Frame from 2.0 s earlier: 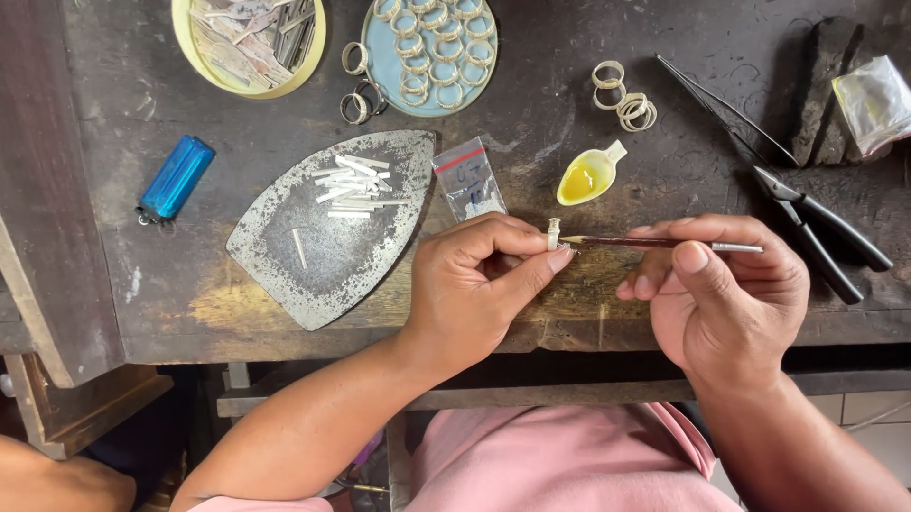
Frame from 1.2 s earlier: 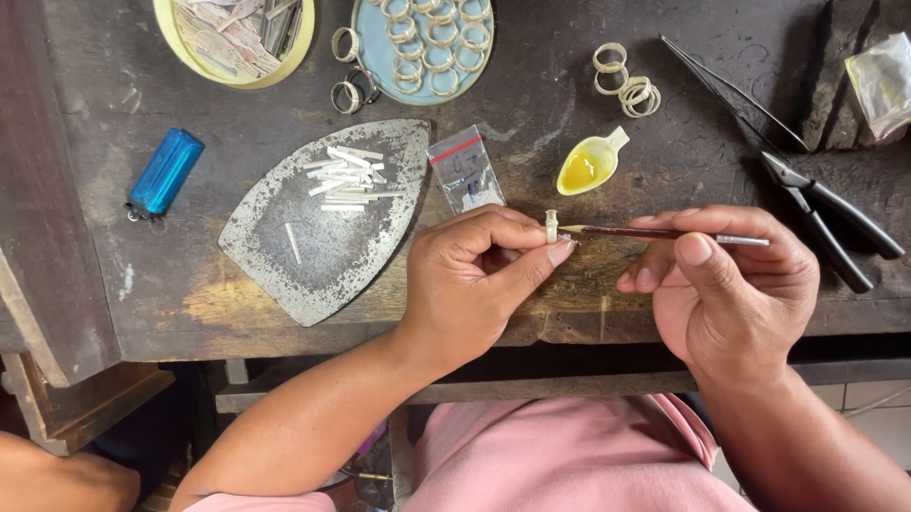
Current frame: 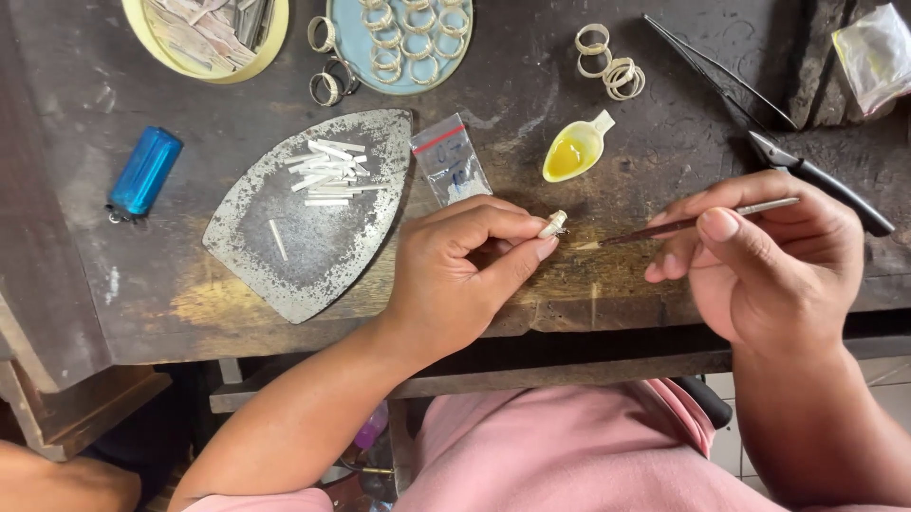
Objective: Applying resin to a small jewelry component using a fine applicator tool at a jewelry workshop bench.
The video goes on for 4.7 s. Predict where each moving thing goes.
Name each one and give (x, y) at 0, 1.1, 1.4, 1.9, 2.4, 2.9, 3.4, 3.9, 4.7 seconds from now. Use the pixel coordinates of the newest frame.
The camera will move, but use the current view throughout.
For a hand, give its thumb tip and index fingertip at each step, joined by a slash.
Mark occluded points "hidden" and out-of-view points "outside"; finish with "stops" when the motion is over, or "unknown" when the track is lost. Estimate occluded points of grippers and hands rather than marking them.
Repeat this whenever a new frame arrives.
silver ring: (554, 225) (554, 226) (554, 225) (554, 225) (553, 224) (553, 223) (553, 224) (536, 215) (530, 210)
thin brush with dark red handle: (685, 225) (668, 215) (668, 216) (682, 216) (666, 215) (668, 215) (667, 215) (702, 142) (674, 128)
left hand: (551, 240)/(545, 239) (553, 242)/(545, 239) (554, 241)/(546, 238) (553, 237)/(548, 236) (542, 230)/(543, 225) (542, 230)/(543, 225) (542, 230)/(543, 225) (519, 219)/(527, 210) (518, 211)/(522, 204)
right hand: (713, 221)/(698, 218) (692, 214)/(672, 206) (690, 215)/(671, 207) (710, 217)/(694, 207) (682, 215)/(673, 205) (687, 216)/(683, 205) (678, 215)/(678, 205) (707, 130)/(709, 125) (682, 110)/(681, 115)

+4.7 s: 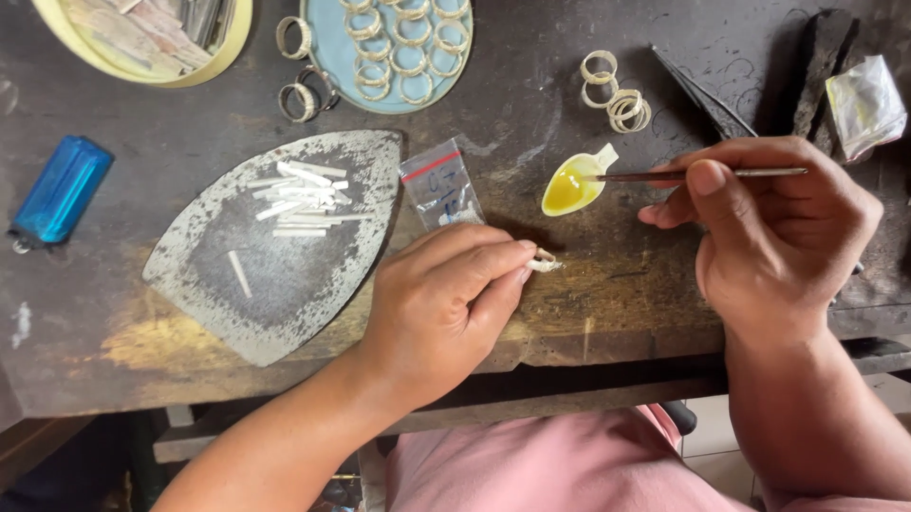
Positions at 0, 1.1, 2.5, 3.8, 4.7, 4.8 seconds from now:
silver ring: (539, 260) (549, 299) (561, 272) (552, 275) (557, 276) (563, 278)
thin brush with dark red handle: (688, 175) (661, 281) (673, 269) (669, 275) (687, 273) (696, 277)
left hand: (525, 259)/(532, 254) (536, 282)/(564, 287) (561, 280)/(552, 281) (553, 283)/(550, 296) (558, 285)/(550, 293) (561, 290)/(557, 291)
right hand: (698, 159)/(695, 162) (686, 279)/(665, 272) (668, 258)/(675, 259) (685, 286)/(678, 256) (719, 282)/(707, 263) (728, 283)/(704, 266)

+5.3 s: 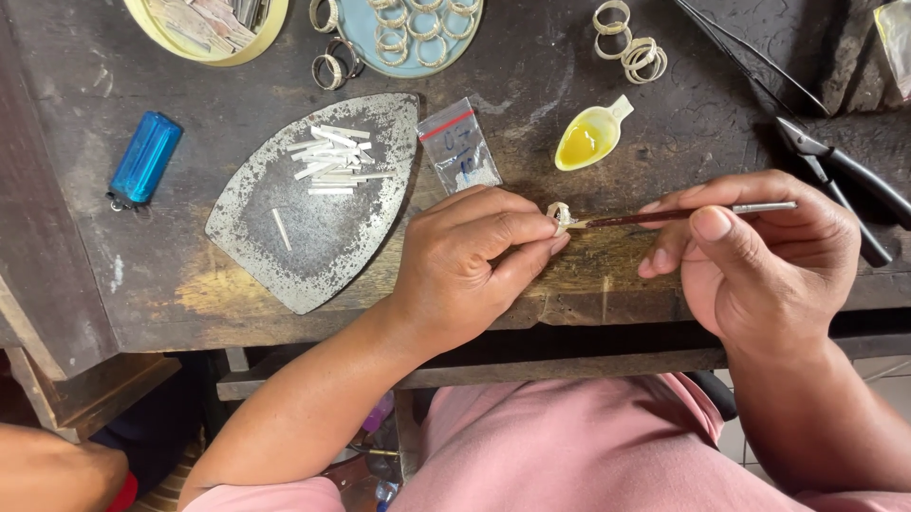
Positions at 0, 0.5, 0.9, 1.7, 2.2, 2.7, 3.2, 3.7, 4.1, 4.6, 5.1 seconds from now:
silver ring: (558, 218) (559, 218) (561, 218) (559, 218) (561, 219) (559, 231) (553, 257) (553, 261) stops
thin brush with dark red handle: (682, 215) (684, 217) (683, 218) (682, 219) (681, 219) (700, 207) (681, 244) (666, 246) (669, 245) (672, 246) (692, 244)
left hand: (564, 232)/(554, 232) (563, 234)/(556, 232) (562, 232)/(556, 232) (564, 232)/(554, 233) (561, 232)/(554, 230) (550, 227)/(553, 218) (546, 244)/(566, 241) (545, 245)/(563, 241) (547, 244)/(562, 243) (547, 244)/(565, 240) (543, 251)/(557, 249)
right hand: (706, 222)/(692, 203) (713, 224)/(694, 202) (710, 222)/(691, 206) (705, 225)/(692, 206) (704, 225)/(689, 205) (729, 203)/(709, 200) (710, 246)/(688, 233) (681, 251)/(666, 234) (689, 251)/(673, 230) (692, 250)/(678, 232) (715, 244)/(698, 238)

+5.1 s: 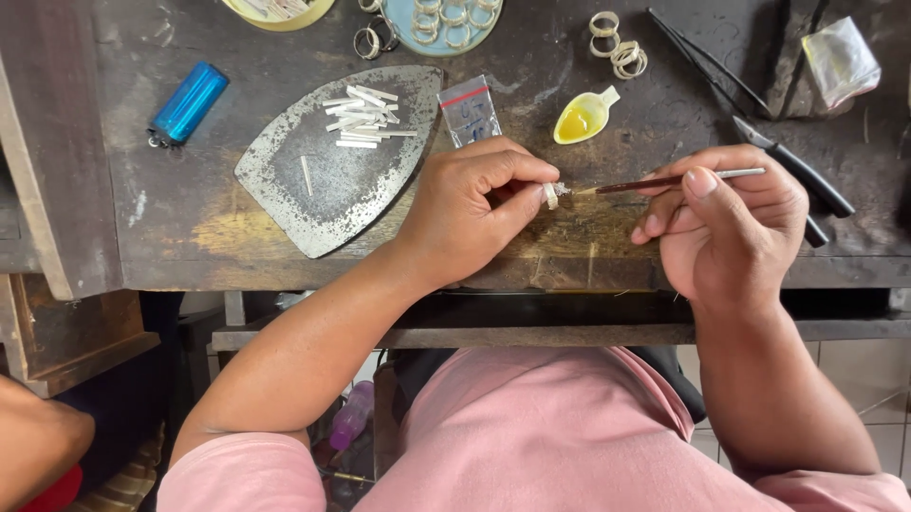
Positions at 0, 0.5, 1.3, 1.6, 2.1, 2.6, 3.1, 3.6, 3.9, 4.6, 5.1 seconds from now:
silver ring: (549, 195) (561, 181) (571, 206) (567, 196) (598, 186) (581, 189) (589, 190) (588, 192) (583, 184) (589, 190) (589, 191)
thin brush with dark red handle: (669, 181) (685, 181) (728, 244) (709, 231) (679, 204) (647, 191) (649, 195) (652, 196) (681, 208) (689, 194) (678, 195)
left hand: (545, 186)/(558, 180) (556, 190)/(555, 178) (566, 230)/(561, 220) (573, 228)/(560, 212) (606, 205)/(597, 186) (581, 190)/(581, 189) (586, 190)/(596, 192) (592, 190)/(589, 191) (589, 196)/(580, 196) (594, 202)/(586, 200) (595, 202)/(585, 203)
right hand: (688, 176)/(674, 179) (708, 172)/(691, 175) (771, 232)/(720, 232) (735, 219)/(702, 269) (644, 211)/(613, 204) (603, 204)/(582, 192) (602, 207)/(585, 203) (607, 209)/(587, 198) (692, 179)/(646, 174) (698, 198)/(676, 188) (687, 205)/(670, 187)

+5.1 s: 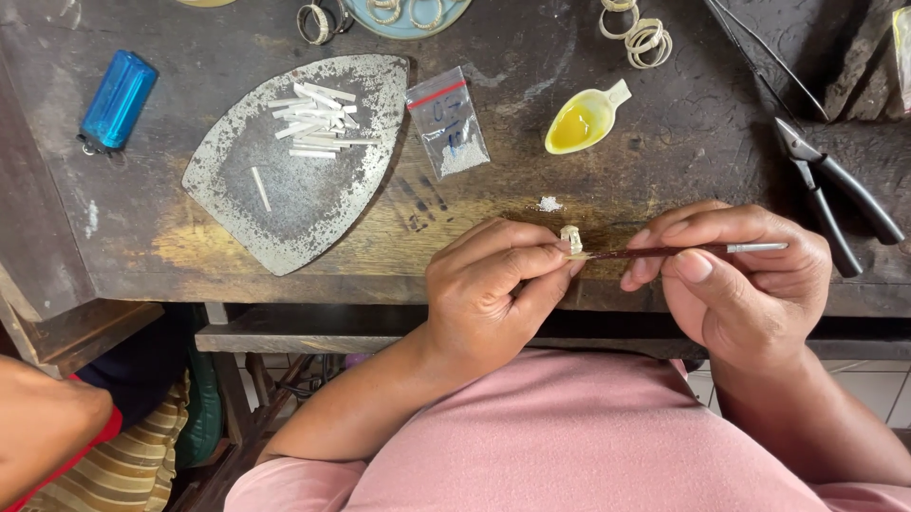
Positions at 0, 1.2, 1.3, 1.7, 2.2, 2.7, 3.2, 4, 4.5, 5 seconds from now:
thin brush with dark red handle: (678, 250) (679, 252) (683, 256) (687, 252) (686, 249) (717, 256) (697, 254) (711, 257) (692, 269) (687, 269)
left hand: (578, 252)/(563, 260) (579, 254)/(566, 263) (580, 255)/(566, 262) (580, 255)/(565, 263) (578, 253)/(567, 260) (565, 253)/(565, 247) (560, 247)/(567, 243) (558, 245)/(567, 244) (558, 242)/(567, 241) (556, 237)/(564, 241)
right hand: (685, 266)/(671, 237) (685, 265)/(673, 239) (692, 268)/(679, 239) (700, 262)/(685, 241) (697, 261)/(681, 238) (729, 262)/(708, 244) (706, 263)/(686, 240) (722, 265)/(701, 242) (689, 275)/(685, 253) (680, 277)/(677, 250)

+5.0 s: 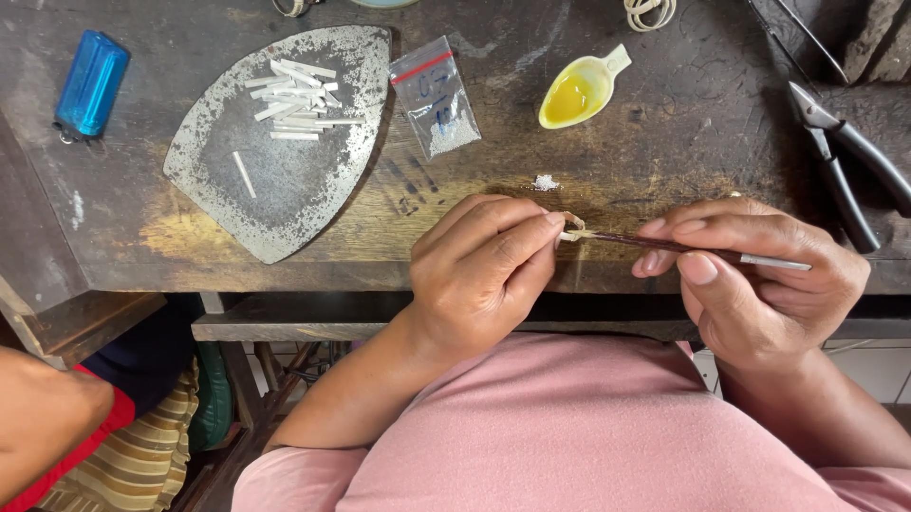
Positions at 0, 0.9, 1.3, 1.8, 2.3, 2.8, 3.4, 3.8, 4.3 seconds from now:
silver ring: (569, 226) (555, 240) stops
thin brush with dark red handle: (692, 249) (684, 246) (691, 246) (689, 250) (690, 251) (689, 253) (708, 225) (694, 230) (694, 231)
right hand: (685, 258)/(682, 229) (694, 258)/(677, 228) (701, 254)/(686, 227) (687, 250)/(678, 234) (687, 250)/(682, 239) (681, 250)/(676, 243) (726, 225)/(697, 212) (702, 232)/(680, 216) (705, 232)/(679, 214)

